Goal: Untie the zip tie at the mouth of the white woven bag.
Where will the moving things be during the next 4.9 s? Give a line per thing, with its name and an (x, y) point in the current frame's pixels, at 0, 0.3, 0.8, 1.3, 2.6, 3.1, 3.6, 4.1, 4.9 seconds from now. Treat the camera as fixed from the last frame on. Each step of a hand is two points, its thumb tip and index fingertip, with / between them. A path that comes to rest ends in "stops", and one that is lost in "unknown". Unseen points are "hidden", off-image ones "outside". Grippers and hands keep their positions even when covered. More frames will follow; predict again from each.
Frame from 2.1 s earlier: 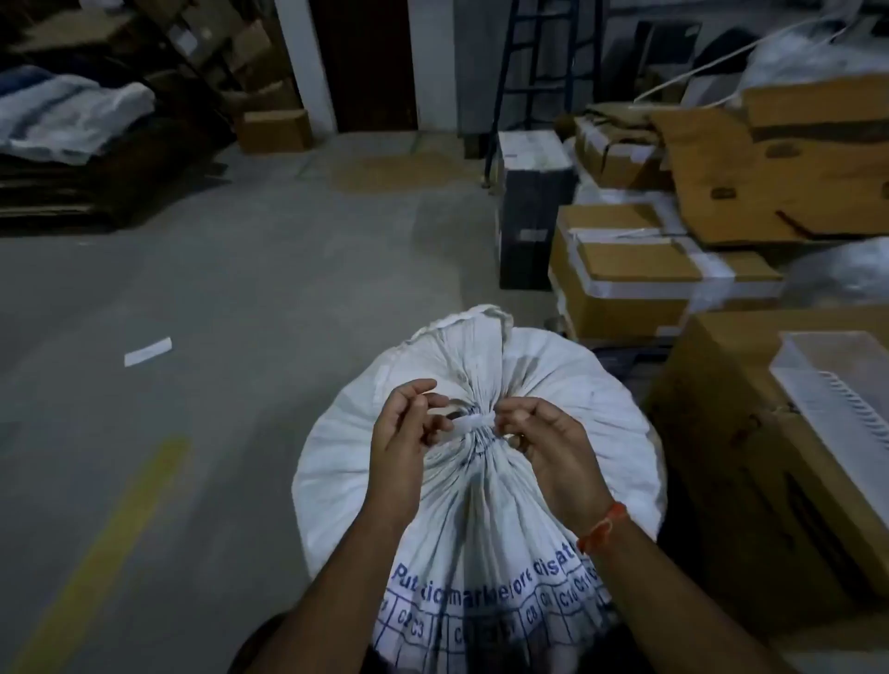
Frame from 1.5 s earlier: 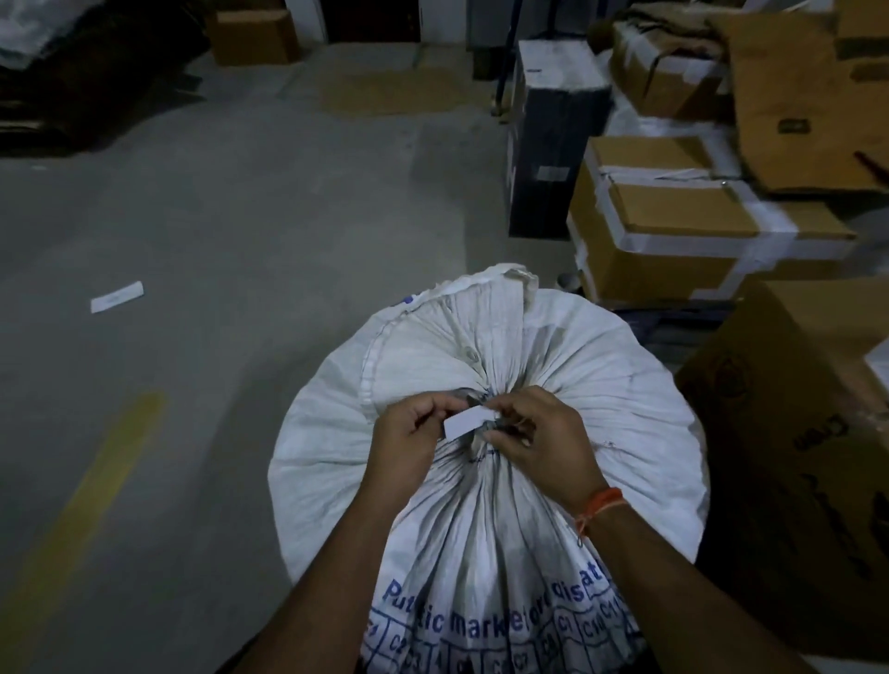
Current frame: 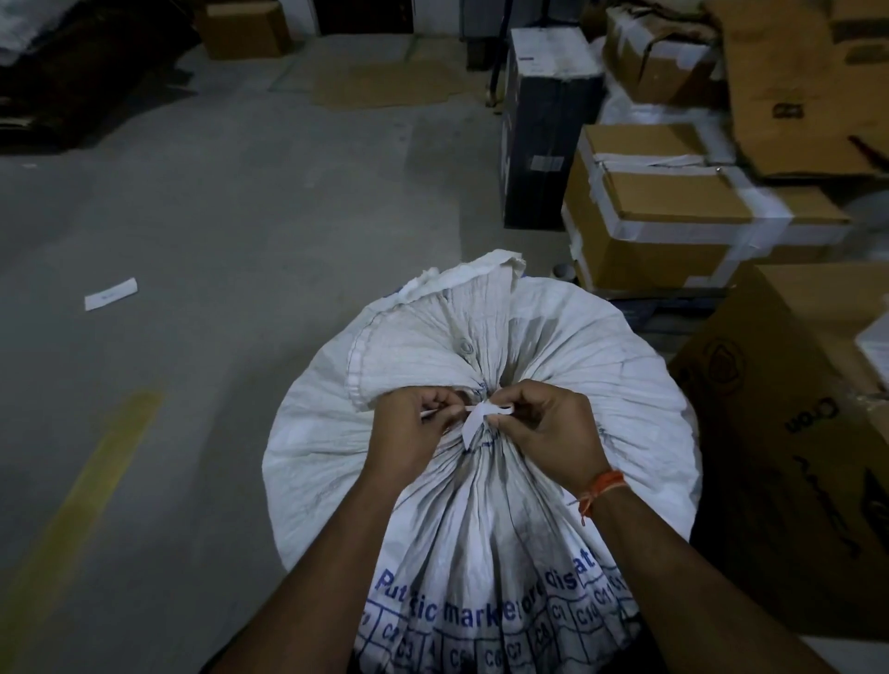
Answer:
white zip tie: (481, 413) (482, 408) (484, 412) (485, 411) (493, 417) (493, 411) (566, 404) (764, 367) outside
white woven bag: (482, 459) (482, 459) (482, 459) (482, 459) (482, 459) (482, 459) (483, 462) (504, 372) (504, 372)
left hand: (457, 408)/(465, 411) (467, 400)/(479, 402) (474, 413)/(472, 411) (468, 415)/(470, 412) (480, 421)/(484, 418) (482, 410)/(497, 414) (471, 413)/(482, 410) (595, 383)/(619, 379) (826, 305)/(834, 304)
right hand: (492, 418)/(493, 403) (493, 415)/(494, 400) (513, 428)/(517, 424) (511, 417)/(532, 430) (523, 425)/(529, 428) (502, 412)/(496, 414) (595, 403)/(593, 408) (772, 393)/(775, 406) outside

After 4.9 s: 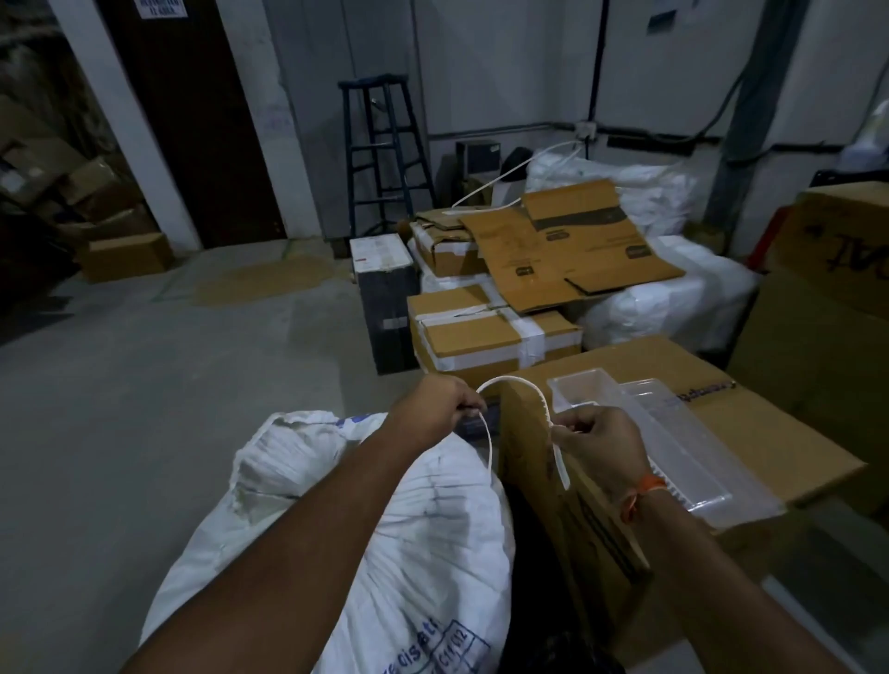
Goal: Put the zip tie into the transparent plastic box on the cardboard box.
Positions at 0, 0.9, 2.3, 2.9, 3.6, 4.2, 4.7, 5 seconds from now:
white zip tie: (525, 381) (631, 421) hidden (617, 406) stops
transparent plastic box with hinged lid: (660, 447) (660, 447) (631, 439) (627, 444) (627, 449) (622, 450) (619, 452) (622, 457)
left hand: (469, 401)/(480, 399) (612, 438)/(612, 436) (626, 390)/(608, 373) (612, 421)/(594, 400) (614, 442)/(604, 417) (596, 432)/(594, 414) (575, 402)/(569, 388) (574, 404)/(569, 385)
right hand: (550, 430)/(548, 432) (640, 435)/(646, 432) (681, 460)/(682, 452) (677, 490)/(688, 483) (674, 509)/(678, 503) (683, 453)/(673, 444) (646, 406)/(637, 401) (634, 404)/(625, 396)

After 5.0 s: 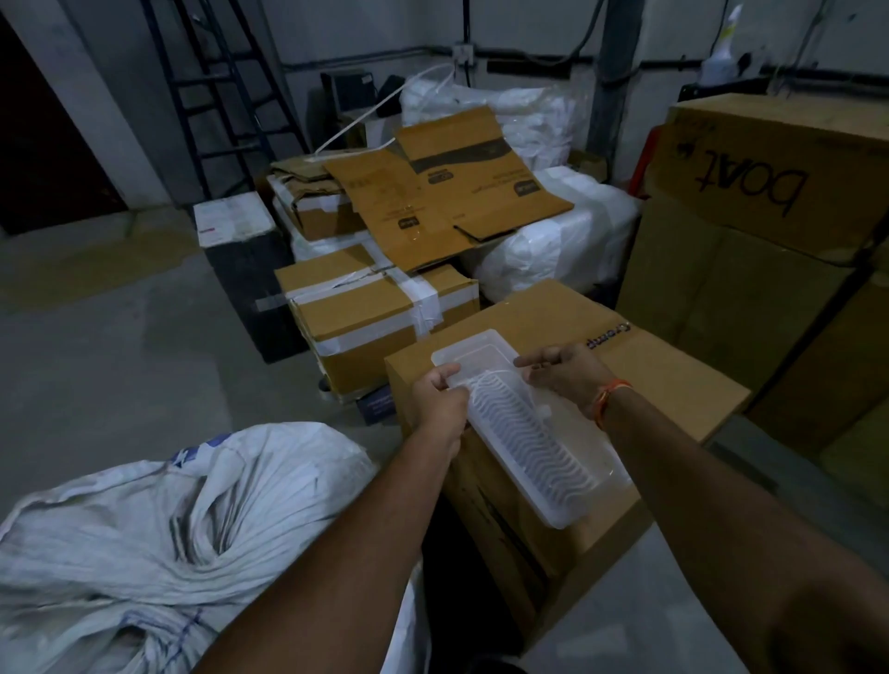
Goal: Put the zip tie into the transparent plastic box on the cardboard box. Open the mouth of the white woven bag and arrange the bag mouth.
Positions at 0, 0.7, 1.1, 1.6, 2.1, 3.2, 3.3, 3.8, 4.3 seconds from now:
white woven bag: (192, 556) (192, 556) (192, 556) (192, 556) (211, 650) (223, 637) (220, 639) (207, 650) (217, 672)
transparent plastic box with hinged lid: (528, 425) (531, 423) (537, 384) stops
left hand: (462, 388)/(456, 364) (458, 380)/(448, 354) (366, 421)/(362, 406) (116, 573)/(120, 555) outside (12, 606)/(1, 587) (24, 615)/(14, 592) (50, 642)/(29, 610) outside
right hand: (529, 375)/(519, 367) (508, 352)/(493, 341) (417, 398)/(407, 381) (196, 534)/(182, 518) (72, 629)/(61, 602) (134, 578)/(112, 587) (126, 540)/(114, 543) (115, 539)/(81, 535) (284, 610)/(278, 577)

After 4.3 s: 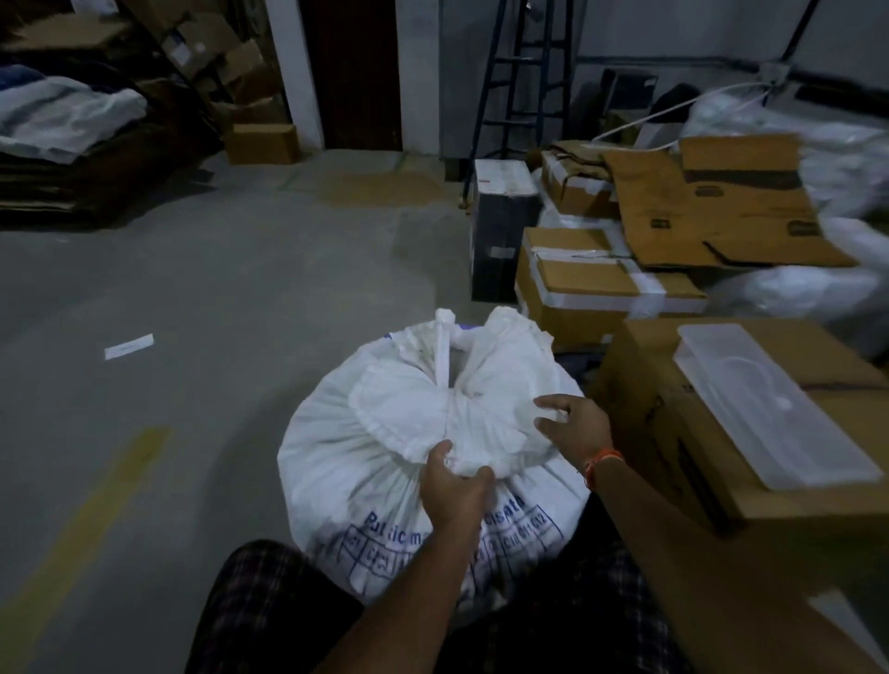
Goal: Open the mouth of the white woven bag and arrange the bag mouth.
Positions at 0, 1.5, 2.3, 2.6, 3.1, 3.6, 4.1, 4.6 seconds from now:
white woven bag: (438, 459) (443, 455) (444, 454) (445, 465) (456, 472) (454, 462) (463, 446) (449, 444)
left hand: (494, 469)/(457, 444) (386, 392)/(382, 386) (376, 451)/(382, 426) (369, 490)/(412, 450) (507, 571)/(509, 541) (461, 390)/(467, 384) (406, 384)/(411, 369) (332, 383)/(333, 378)
right hand: (538, 425)/(536, 407) (521, 383)/(525, 384) (496, 454)/(489, 422) (506, 494)/(472, 472) (604, 486)/(576, 473) (563, 407)/(548, 401) (532, 381)/(524, 366) (475, 335)/(467, 331)

